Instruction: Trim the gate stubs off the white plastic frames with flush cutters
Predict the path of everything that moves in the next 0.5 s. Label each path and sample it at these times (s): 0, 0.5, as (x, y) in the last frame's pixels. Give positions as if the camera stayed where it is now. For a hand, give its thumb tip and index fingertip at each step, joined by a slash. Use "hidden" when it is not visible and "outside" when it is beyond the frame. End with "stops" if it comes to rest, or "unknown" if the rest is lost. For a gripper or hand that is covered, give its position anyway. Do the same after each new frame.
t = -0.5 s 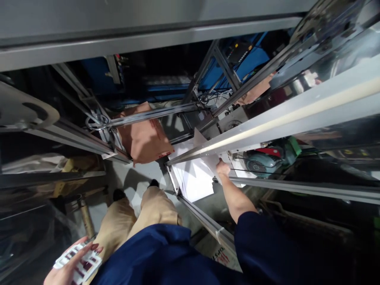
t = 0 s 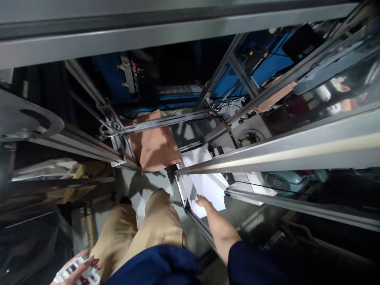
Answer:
white paper sheet: (190, 190) (178, 200)
right hand: (195, 198)/(197, 197) (171, 200)/(173, 195)

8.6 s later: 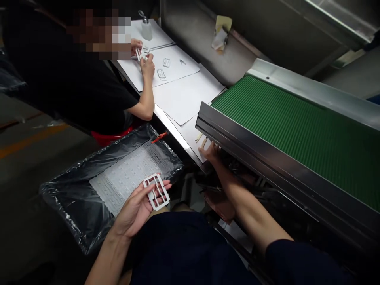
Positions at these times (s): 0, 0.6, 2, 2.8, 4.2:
white plastic frame: (156, 192) (186, 189) (226, 208) (227, 210) (211, 221)
flush cutters with tan handles: (248, 181) (240, 195) (309, 229) (309, 236) (289, 258)
left hand: (156, 184)/(159, 173) (180, 173)/(191, 172) (220, 222)/(214, 224) (216, 217)/(209, 218) (208, 216)/(205, 212)

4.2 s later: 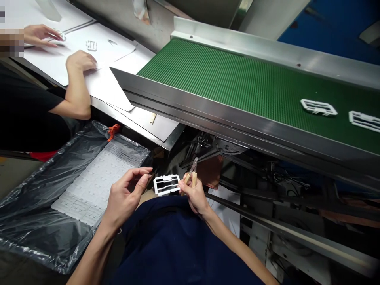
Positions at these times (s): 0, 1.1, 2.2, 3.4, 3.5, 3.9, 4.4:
white plastic frame: (167, 184) (169, 207) (173, 206) (174, 194) (174, 195) (171, 198) (170, 201)
flush cutters with tan handles: (192, 173) (190, 194) (189, 194) (200, 182) (200, 183) (197, 187) (197, 187)
left hand: (150, 178)/(151, 177) (168, 197)/(172, 201) (174, 195)/(169, 202) (174, 169)/(189, 183) (175, 170)/(190, 188) (176, 173)/(191, 191) (174, 174)/(191, 189)
right hand: (179, 181)/(184, 178) (193, 200)/(189, 189) (195, 194)/(198, 189) (203, 184)/(202, 179) (201, 186)/(201, 179) (199, 188)/(200, 183) (201, 189)/(202, 189)

